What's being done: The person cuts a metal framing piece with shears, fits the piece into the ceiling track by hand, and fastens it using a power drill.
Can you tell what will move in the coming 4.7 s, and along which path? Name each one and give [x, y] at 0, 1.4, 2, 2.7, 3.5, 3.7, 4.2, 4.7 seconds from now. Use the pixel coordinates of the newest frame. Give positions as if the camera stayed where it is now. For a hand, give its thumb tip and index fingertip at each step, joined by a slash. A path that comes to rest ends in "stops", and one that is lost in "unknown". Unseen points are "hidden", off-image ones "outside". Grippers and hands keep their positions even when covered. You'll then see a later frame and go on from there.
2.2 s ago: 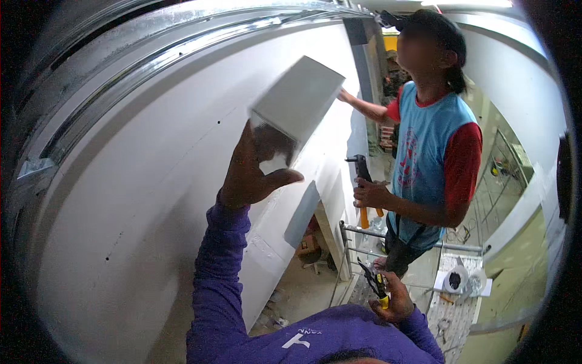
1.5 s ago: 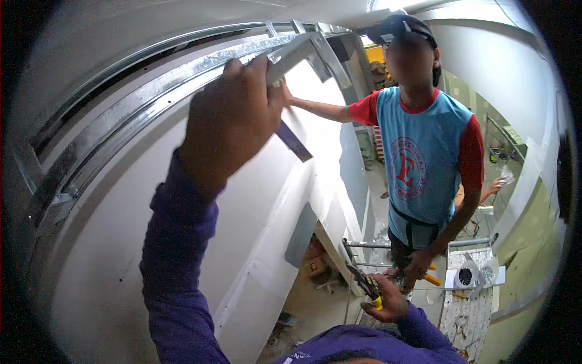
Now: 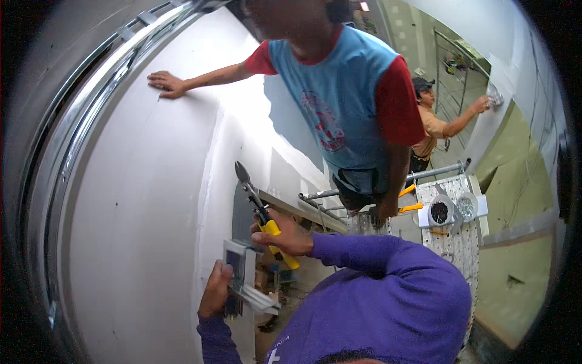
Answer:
F-shaped metal framing piece: [242, 278] [289, 186] [229, 61] [230, 19] [162, 84] [244, 135] [308, 176] [298, 182]
yellow-handled metal shears: [262, 217] [359, 181] [376, 248] [383, 261] [339, 229] [357, 220] [382, 241] [352, 252]
left hand: [222, 264]/[230, 267] [296, 214]/[296, 203] [235, 87]/[235, 76] [237, 37]/[236, 35] [175, 111]/[176, 106] [264, 163]/[266, 156] [322, 176]/[332, 170] [305, 186]/[315, 187]
right hand: [253, 237]/[256, 225] [344, 187]/[346, 178] [361, 260]/[364, 248] [370, 276]/[375, 261] [332, 251]/[333, 233] [347, 244]/[350, 221] [365, 254]/[375, 239] [336, 270]/[347, 256]

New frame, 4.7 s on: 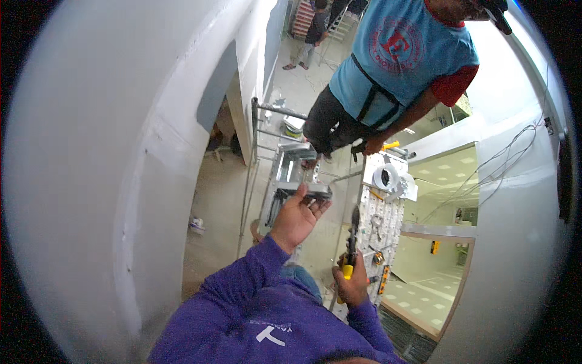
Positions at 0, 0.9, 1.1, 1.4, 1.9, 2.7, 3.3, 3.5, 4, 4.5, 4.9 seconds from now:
F-shaped metal framing piece: [296, 182] [229, 123] [229, 123] [231, 120] [238, 115] [256, 125] [262, 125] [256, 121] [233, 160] [233, 161] [229, 164]
yellow-handled metal shears: [351, 252] [302, 175] [299, 169] [296, 163] [296, 161] [298, 167] [302, 170] [298, 167] [295, 179] [294, 174] [293, 173]
left hand: [303, 186]/[313, 186] [249, 121]/[254, 113] [251, 119]/[256, 111] [253, 115]/[259, 110] [257, 112]/[262, 107] [289, 143]/[278, 134] [283, 131]/[273, 126] [279, 138]/[265, 129] [263, 153]/[248, 147] [266, 156]/[254, 158] [266, 158]/[252, 162]
right hand: [336, 270]/[346, 255] [293, 199]/[299, 180] [291, 191]/[298, 173] [285, 185]/[292, 167] [289, 184]/[297, 167] [290, 181]/[300, 174] [299, 184]/[305, 175] [296, 184]/[301, 173] [296, 196]/[299, 179] [294, 194]/[297, 177] [294, 190]/[296, 174]

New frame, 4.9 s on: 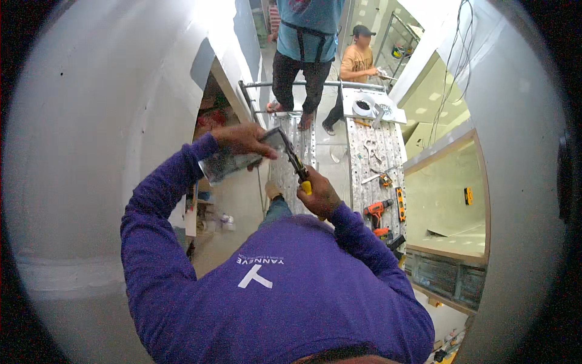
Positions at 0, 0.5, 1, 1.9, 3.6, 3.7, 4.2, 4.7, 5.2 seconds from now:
F-shaped metal framing piece: [238, 159] [239, 164] [253, 173] [240, 144] [254, 183] [254, 183] [225, 163] [242, 168] [238, 138]
yellow-handled metal shears: [301, 173] [319, 155] [317, 148] [350, 148] [325, 137] [324, 139] [339, 157] [330, 170] [308, 155]
left hand: [275, 156]/[261, 159] [262, 166]/[261, 165] [289, 168]/[287, 169] [250, 109]/[261, 126] [247, 143]/[266, 162] [245, 144]/[264, 163] [221, 140]/[232, 142] [238, 137]/[245, 142] [264, 114]/[252, 124]
right hand: [300, 190]/[303, 174] [330, 170]/[325, 147] [323, 170]/[315, 136] [357, 179]/[352, 135] [346, 155]/[329, 130] [345, 158]/[328, 135] [341, 177]/[342, 151] [324, 189]/[331, 176] [309, 179]/[315, 150]

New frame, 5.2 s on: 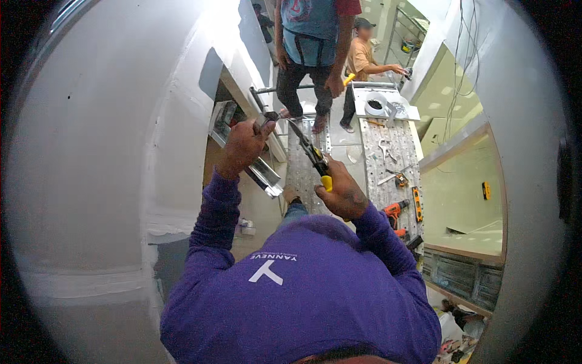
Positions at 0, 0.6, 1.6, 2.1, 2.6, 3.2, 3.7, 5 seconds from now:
F-shaped metal framing piece: [247, 150] [252, 171] [255, 184] [256, 178] [260, 172] [261, 174] [265, 186] [253, 180]
yellow-handled metal shears: [318, 164] [310, 177] [327, 171] [327, 171] [328, 171] [333, 176] [326, 183] [289, 171]
left hand: [272, 124]/[261, 135] [261, 160]/[258, 155] [267, 168]/[264, 171] [271, 163]/[267, 170] [271, 153]/[267, 160] [272, 156]/[262, 164] [281, 168]/[273, 176] [263, 166]/[259, 175]
right hand: [321, 188]/[326, 158] [312, 201]/[320, 175] [327, 195]/[333, 168] [328, 194]/[334, 168] [327, 194]/[332, 171] [329, 196]/[333, 176] [326, 205]/[327, 181] [291, 182]/[295, 172]

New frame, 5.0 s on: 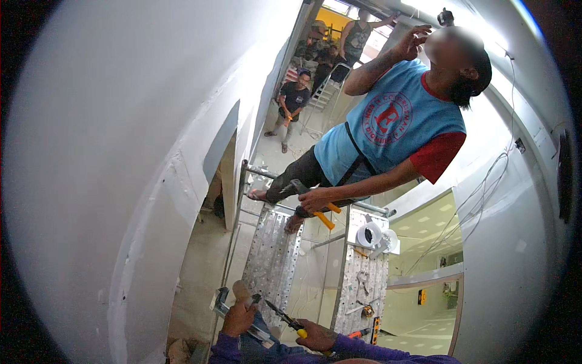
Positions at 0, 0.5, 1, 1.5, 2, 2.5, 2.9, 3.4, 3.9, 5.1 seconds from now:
F-shaped metal framing piece: [241, 318] [253, 324] [289, 328] [295, 331] [296, 334] [313, 338] [317, 339] [299, 324] [303, 338] [340, 344]
yellow-handled metal shears: [291, 323] [315, 335] [337, 349] [343, 350] [339, 351] [342, 355] [344, 354] [344, 358] [343, 360] [369, 362]
left hand: [257, 307]/[248, 311] [272, 316]/[262, 313] [322, 320]/[305, 321] [322, 327]/[313, 324] [319, 331]/[314, 327] [334, 333]/[327, 329] [335, 335]/[332, 332] [329, 325]/[313, 317] [332, 338]/[322, 331] [343, 348]/[349, 343]
right hand: [296, 340]/[296, 323] [312, 348]/[321, 334] outside/[343, 340] outside/[347, 341] outside/[343, 344] outside/[351, 343] outside/[344, 348] outside/[341, 357] outside/[342, 357] [374, 361]/[387, 358]

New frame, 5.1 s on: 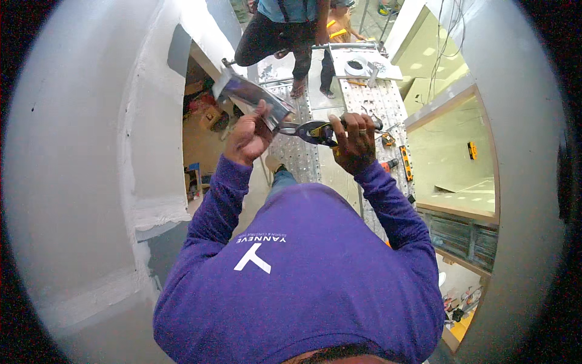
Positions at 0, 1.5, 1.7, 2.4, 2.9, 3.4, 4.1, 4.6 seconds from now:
F-shaped metal framing piece: [253, 98] [227, 102] [227, 97] [224, 100] [226, 107] [242, 112] [265, 82] [258, 85]
yellow-handled metal shears: [323, 133] [311, 155] [311, 156] [309, 150] [314, 157] [324, 153] [325, 142] [322, 159]
left hand: [259, 102]/[273, 102] [249, 99]/[246, 82] [254, 100]/[247, 86] [235, 102]/[246, 99] [241, 108]/[244, 100] [245, 111]/[250, 103] [263, 92]/[267, 86] [266, 89]/[273, 82]
right hand: [338, 138]/[334, 120] [314, 174]/[311, 150] [313, 174]/[310, 152] [312, 172]/[309, 142] [319, 173]/[310, 155] [329, 173]/[324, 157] [339, 165]/[341, 134] [326, 181]/[322, 166]

